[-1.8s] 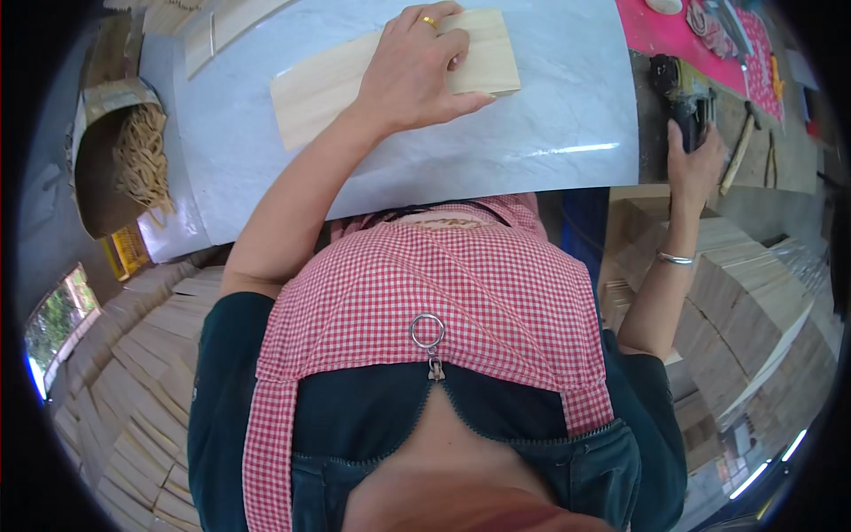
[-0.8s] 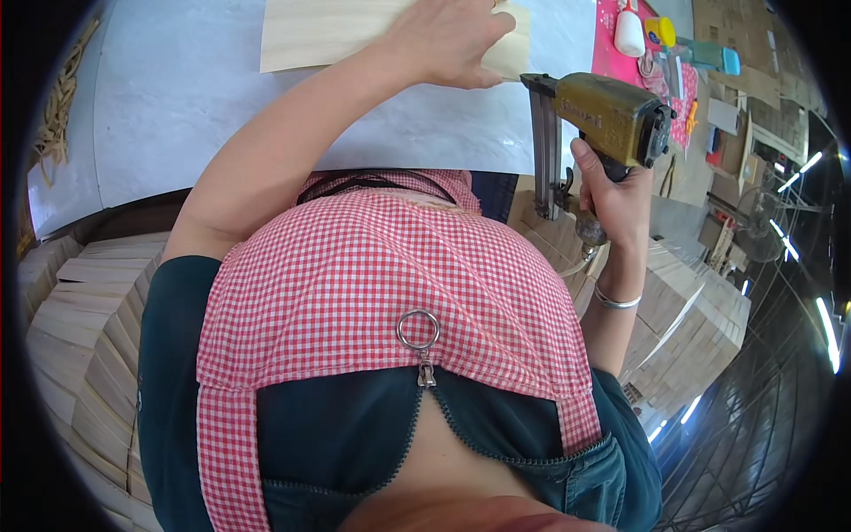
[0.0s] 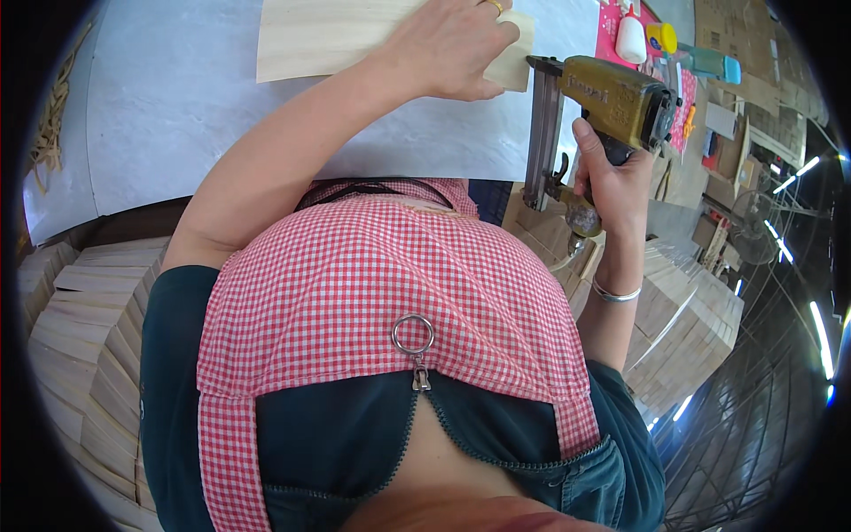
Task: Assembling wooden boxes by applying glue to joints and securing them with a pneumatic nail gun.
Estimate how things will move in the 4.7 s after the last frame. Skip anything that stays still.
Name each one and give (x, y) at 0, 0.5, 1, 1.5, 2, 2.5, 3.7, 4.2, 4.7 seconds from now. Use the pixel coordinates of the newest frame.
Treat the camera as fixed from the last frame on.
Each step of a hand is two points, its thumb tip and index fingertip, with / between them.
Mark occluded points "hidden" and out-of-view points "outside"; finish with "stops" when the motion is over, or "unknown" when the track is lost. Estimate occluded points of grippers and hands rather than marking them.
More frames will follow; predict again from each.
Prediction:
wooden box with bottom panel: (392, 37) (394, 38) (394, 39) (389, 35) (426, 28) (466, 27) (436, 24) (429, 17) (409, 32)
gold pneumatic nail gun: (605, 113) (611, 98) (614, 58) (616, 43) (623, 98) (589, 100) (504, 97) (494, 88) (480, 36)
left hand: (502, 75)/(494, 38) (503, 80)/(498, 43) (483, 60)/(485, 32) (490, 79)/(494, 27) (348, 72)/(350, 3) (394, 67)/(390, 10) (371, 83)/(368, 29) (375, 79)/(367, 22) (383, 75)/outside
right hand: (577, 128)/(580, 136) (595, 111)/(598, 131) (594, 68)/(600, 91) (601, 59)/(610, 79) (602, 120)/(608, 128) (569, 125)/(575, 134) (472, 140)/(488, 131) (464, 140)/(484, 120) (450, 88)/(475, 73)

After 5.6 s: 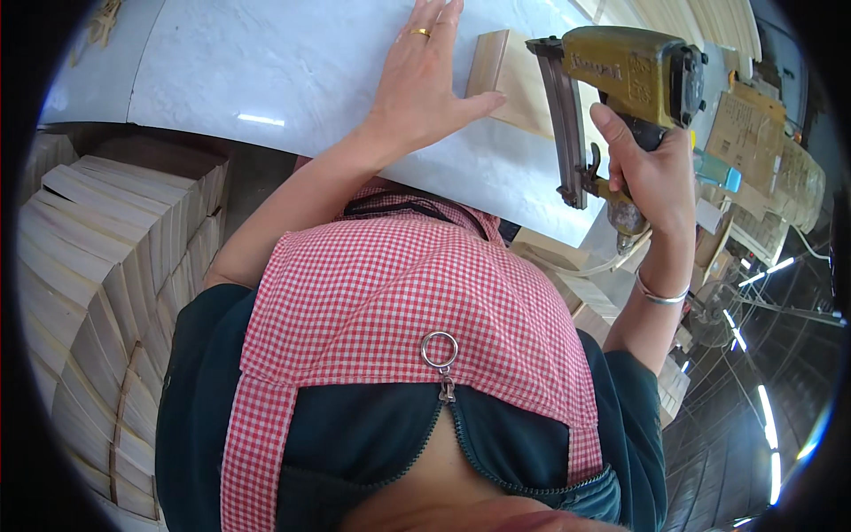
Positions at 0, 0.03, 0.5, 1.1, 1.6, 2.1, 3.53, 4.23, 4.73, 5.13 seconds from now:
wooden box with bottom panel: (532, 88) (532, 88) (533, 86) (552, 97) (552, 100) (557, 103) (246, 4) hidden hidden hidden
gold pneumatic nail gun: (620, 86) (620, 86) (618, 72) (661, 125) (651, 119) (663, 128) hidden hidden hidden (633, 212)
left hand: (460, 122)/(443, 18) (477, 119)/(454, 13) (496, 91)/(473, 37) (543, 121)/(565, 87) (542, 116)/(560, 86) (542, 120)/(568, 87) (296, 84)/(294, 57) unknown
right hand: (592, 116)/(602, 122) (592, 112)/(603, 119) (598, 95)/(608, 116) (648, 139)/(649, 159) (639, 133)/(640, 150) (655, 143)/(656, 155) (476, 129)/(486, 111) (456, 81)/(459, 65) (470, 128)/(478, 109) (611, 52)/(626, 36)

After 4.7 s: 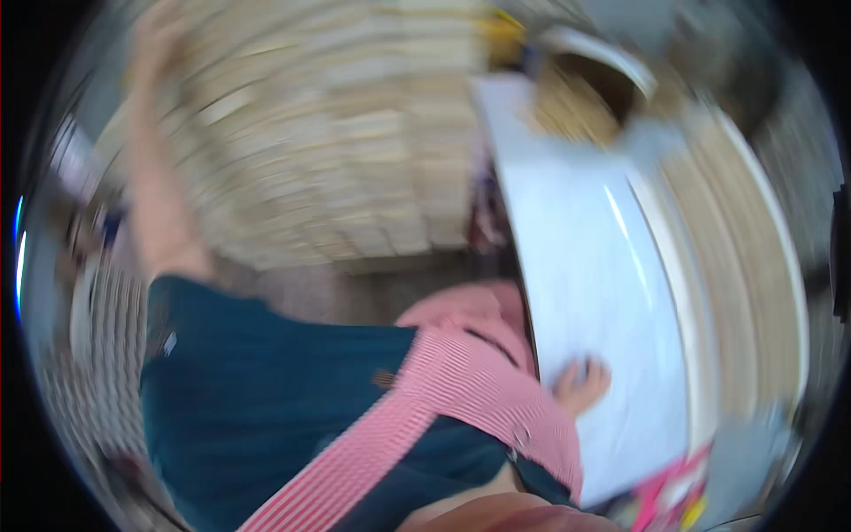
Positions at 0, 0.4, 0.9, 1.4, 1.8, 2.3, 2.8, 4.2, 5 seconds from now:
folding wooden box frame strip: (678, 293) (678, 293) (670, 298) (673, 298) (620, 305) (609, 299) (615, 285) (615, 281) (615, 295)
tan rubber band: hidden hidden hidden hidden hidden hidden hidden (614, 236) (586, 249)
left hand: (180, 33)/(183, 17) (382, 26)/outside (618, 197)/(646, 197) (598, 196)/(607, 199) (591, 239)/(609, 239) (594, 256)/(606, 251) (560, 277)/(607, 234) (555, 291)/(596, 246) (561, 288)/(604, 239)
right hand: (574, 364)/(587, 358) (682, 398)/(699, 388) (670, 413)/(684, 404) (669, 428)/(675, 424) (606, 355)/(615, 353) (596, 321)/(608, 327) (599, 324)/(610, 330) (623, 240)/(626, 244) (552, 270)/(553, 264)

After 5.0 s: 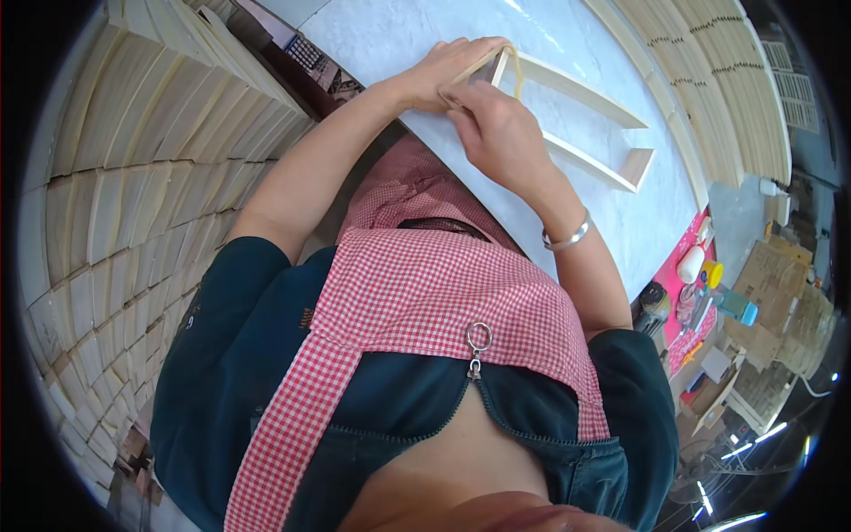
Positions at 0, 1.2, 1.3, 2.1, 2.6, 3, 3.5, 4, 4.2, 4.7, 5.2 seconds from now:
tan rubber band: (489, 61) (505, 45) (504, 42) (487, 71) (522, 103) (550, 166) (544, 152) (546, 151) (546, 151) (544, 147) (546, 140)
left hand: (478, 114)/(506, 34) (480, 124)/(504, 27) (480, 124)/(504, 27) (478, 122)/(504, 47) (477, 114)/(503, 46) (466, 116)/(496, 48) (461, 121)/(490, 51) (463, 120)/(497, 52) (462, 121)/(495, 53) (469, 110)/(504, 47) (480, 88)/(481, 88)
right hand: (461, 118)/(458, 110) (519, 59)/(513, 51) (520, 55)/(513, 47) (503, 78)/(498, 70) (495, 155)/(500, 154) (638, 205)/(655, 184) (617, 173)/(631, 148) (631, 148)/(637, 138) (629, 145)/(639, 137) (629, 141)/(639, 139) (634, 140)/(641, 143)

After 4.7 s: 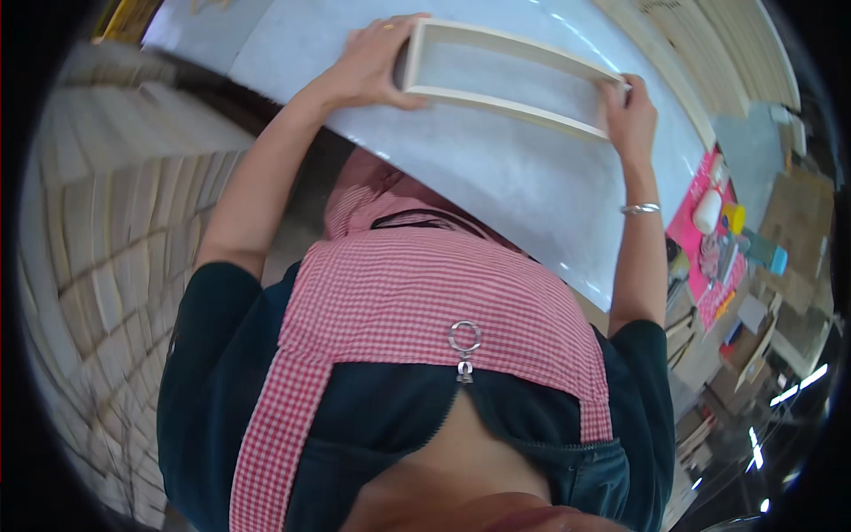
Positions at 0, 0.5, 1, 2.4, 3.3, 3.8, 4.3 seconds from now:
folding wooden box frame strip: (515, 80) (515, 74) (514, 76) (518, 79) (542, 88) stops
white glue bottle with red nozzle: (707, 210) (707, 210) (707, 210) (707, 210) (710, 204) (711, 178) (539, 107)
left hand: (412, 95)/(427, 20) (410, 72)/(415, 70) (405, 80)/(409, 78) (401, 78)/(401, 66) (391, 50)/(394, 46) (407, 65)/(408, 68) (402, 74)/(389, 86)
right hand: (604, 84)/(617, 78) (610, 81)/(621, 83) (611, 83)/(621, 86) (612, 136)/(602, 138) (699, 197)/(712, 215) (712, 187)/(720, 190) (540, 116)/(581, 91)

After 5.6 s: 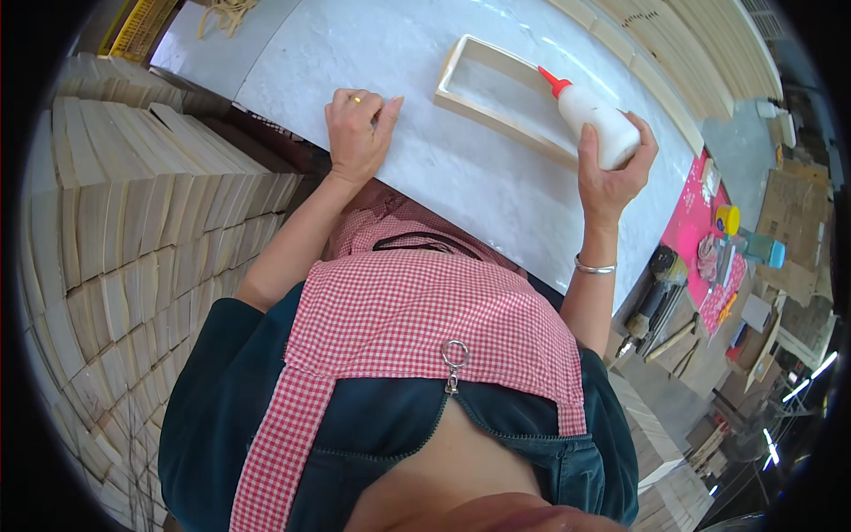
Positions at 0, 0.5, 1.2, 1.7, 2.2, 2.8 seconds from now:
white glue bottle with red nozzle: (594, 122) (649, 179) (643, 239) (521, 156) (558, 176) (629, 242)
right hand: (585, 128)/(628, 114) (643, 181)/(681, 183) (636, 243)/(675, 245) (514, 167)/(565, 148) (548, 184)/(594, 174) (627, 245)/(658, 250)

